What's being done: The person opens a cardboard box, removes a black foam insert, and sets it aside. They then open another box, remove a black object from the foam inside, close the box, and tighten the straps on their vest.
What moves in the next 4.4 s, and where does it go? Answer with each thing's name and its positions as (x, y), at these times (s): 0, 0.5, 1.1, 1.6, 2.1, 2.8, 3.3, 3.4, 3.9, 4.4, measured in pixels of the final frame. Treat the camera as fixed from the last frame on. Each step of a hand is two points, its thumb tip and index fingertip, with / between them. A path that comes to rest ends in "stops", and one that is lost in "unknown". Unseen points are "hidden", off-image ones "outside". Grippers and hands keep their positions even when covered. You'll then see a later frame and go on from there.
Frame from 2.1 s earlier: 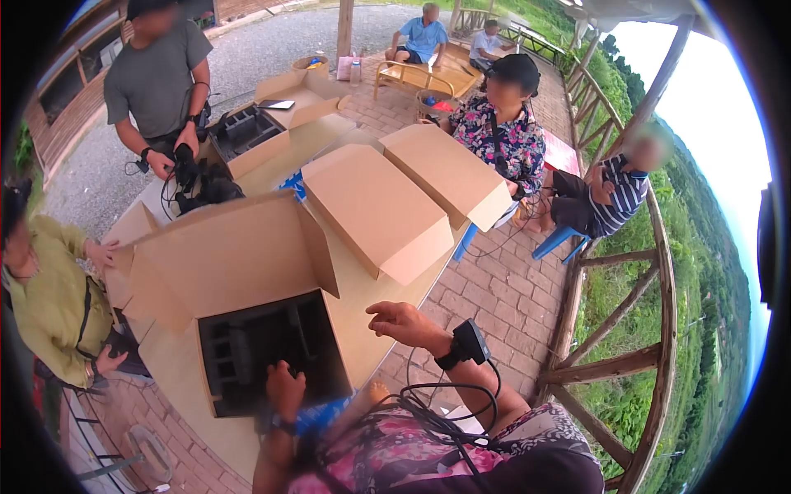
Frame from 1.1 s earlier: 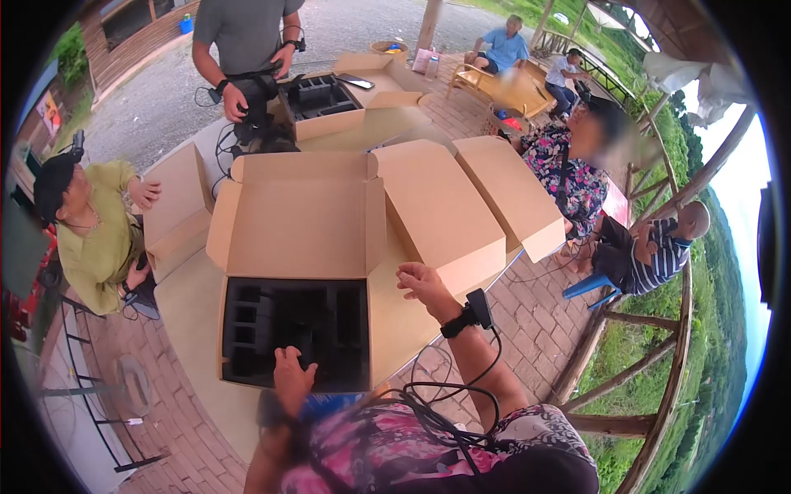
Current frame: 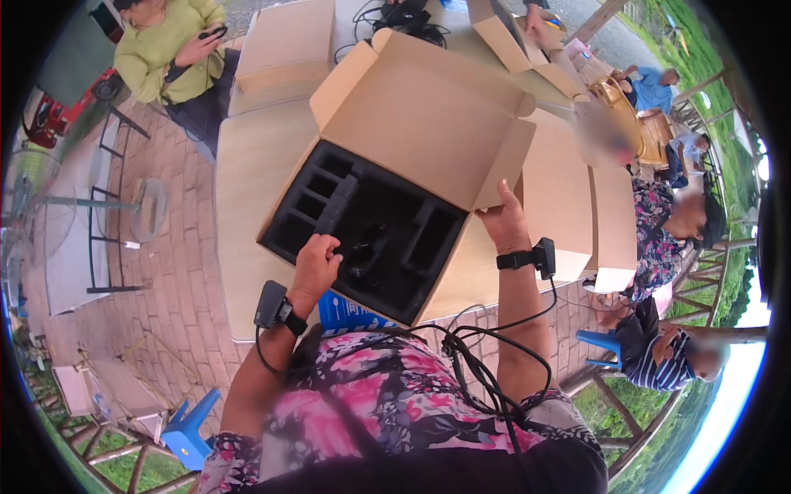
cardboard box with black foam insert and barcode label: (386, 198) (408, 187) (406, 195) (387, 211) (388, 203) (388, 204) (390, 201) (389, 201) (387, 200) (373, 213)
small black device: (365, 247) (365, 247) (365, 247) (365, 247) (368, 249) (373, 235) (367, 247) (366, 246) (358, 231) hidden
left hand: (340, 260)/(336, 246) (362, 274)/(360, 237) (359, 293)/(357, 247) (354, 275)/(349, 246) (362, 266)/(359, 243) (369, 257)/(374, 247) (374, 238)/(375, 233) (368, 232)/(373, 231) (366, 226)/(352, 221) (271, 183)/(278, 190)
right hand: (504, 181)/(491, 172) (505, 197)/(498, 180) (529, 196)/(503, 183) (517, 204)/(512, 182) (504, 247)/(508, 224) (496, 256)/(503, 235) (493, 261)/(503, 240) (492, 261)/(502, 240) (488, 263)/(499, 243) (483, 269)/(491, 257)

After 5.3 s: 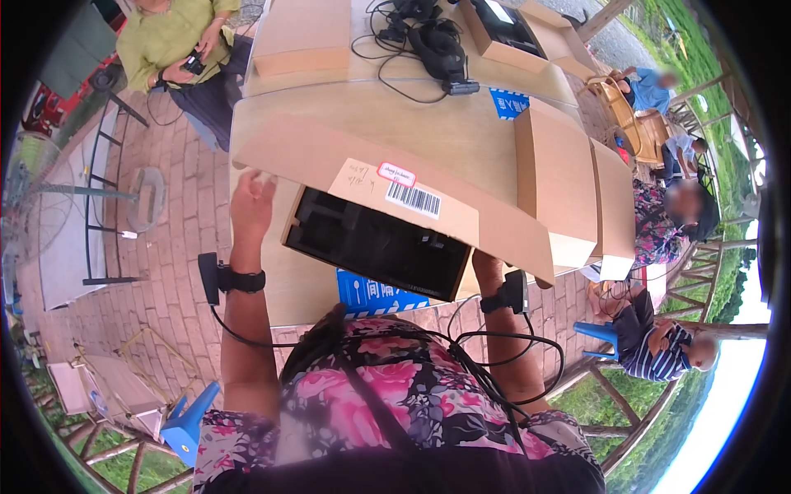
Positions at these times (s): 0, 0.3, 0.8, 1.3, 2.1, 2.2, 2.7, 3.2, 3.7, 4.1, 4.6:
cardboard box with black foam insert and barcode label: (386, 220) (386, 208) (386, 209) (373, 214) (384, 204) (385, 203) (381, 211) (394, 209) (396, 215) (392, 211) (389, 215)
left hand: (271, 183)/(258, 175) (227, 120)/(220, 100) (289, 135)/(284, 114) (286, 115)/(284, 107) (271, 112)/(316, 118) (270, 114)/(316, 119) (273, 164)/(285, 170) (297, 244)/(297, 198) (293, 247)/(295, 210) (298, 252)/(295, 216) (266, 203)/(250, 193)
right hand: (480, 237)/(482, 231) (476, 226)/(480, 222) (512, 240)/(513, 228) (548, 212)/(529, 193) (548, 208)/(527, 200) (540, 211)/(521, 205) (480, 256)/(488, 239) (448, 306)/(468, 275) (453, 306)/(463, 295) (438, 298)/(456, 277) (464, 282)/(478, 259)

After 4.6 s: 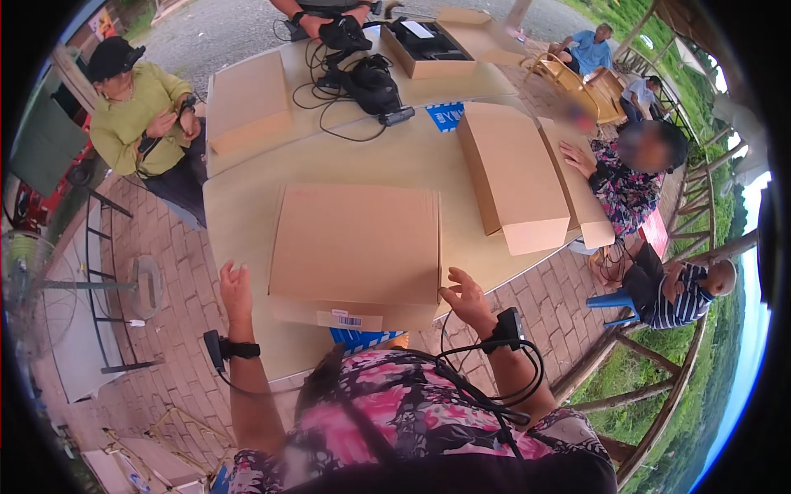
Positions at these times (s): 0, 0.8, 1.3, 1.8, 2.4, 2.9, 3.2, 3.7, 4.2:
left hand: (247, 269)/(232, 263) (298, 277)/(286, 283) (295, 277)/(286, 284) (293, 278)/(285, 280) (291, 278)/(284, 280) (291, 280)/(281, 283) (291, 286)/(282, 287) stops
right hand: (442, 295)/(450, 270) (437, 267)/(441, 237) (439, 266)/(442, 236) (434, 266)/(442, 236) stops

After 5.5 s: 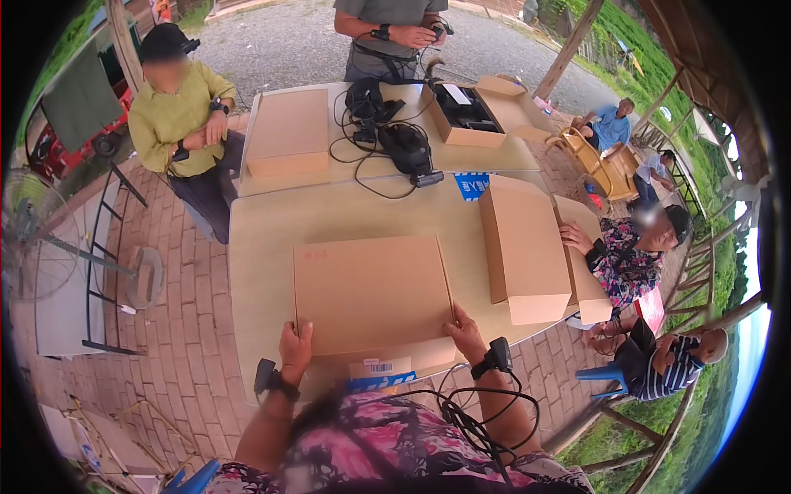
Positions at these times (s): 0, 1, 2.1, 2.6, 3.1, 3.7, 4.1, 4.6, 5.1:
cardboard box with black foam insert and barcode label: (373, 299) (403, 316) hidden hidden (411, 311) stops
left hand: (310, 324)/(299, 325) (344, 307)/(319, 287) unknown
right hand: (445, 327)/(450, 302) (446, 359)/(459, 337) unknown

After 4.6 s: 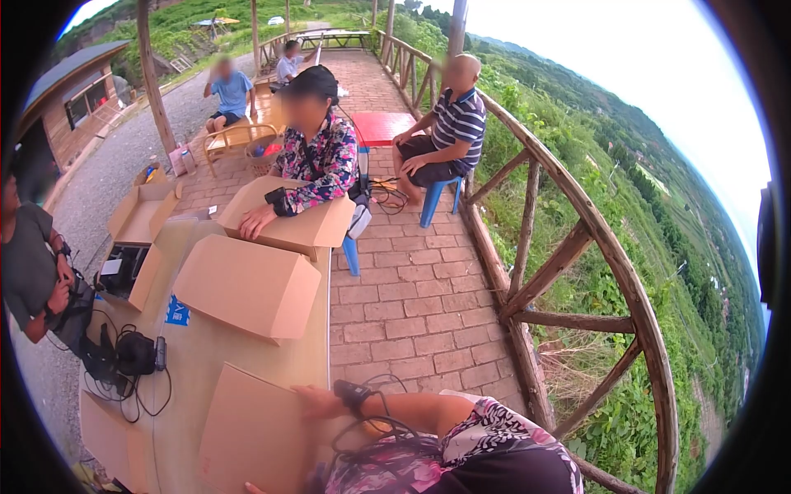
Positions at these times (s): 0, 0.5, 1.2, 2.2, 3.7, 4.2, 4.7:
cardboard box with black foam insert and barcode label: (256, 432) (256, 432) (256, 432) (258, 433) hidden hidden (266, 416)

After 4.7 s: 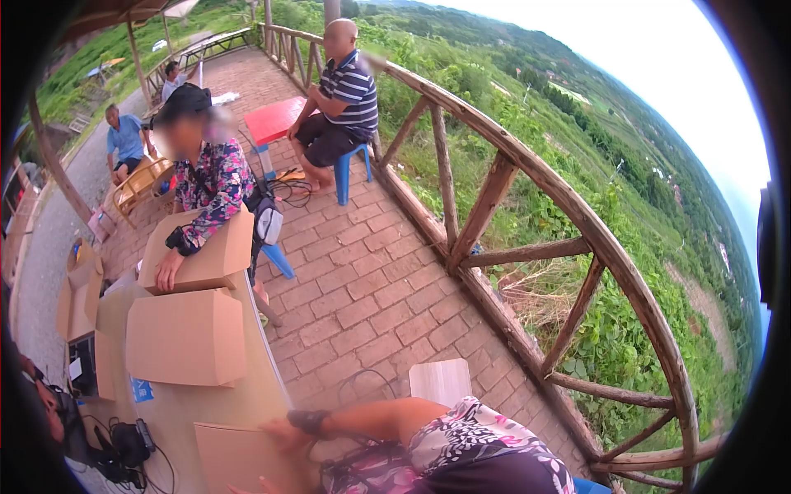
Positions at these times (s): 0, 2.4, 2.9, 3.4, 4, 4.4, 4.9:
cardboard box with black foam insert and barcode label: (250, 462) hidden hidden hidden (255, 491) stops

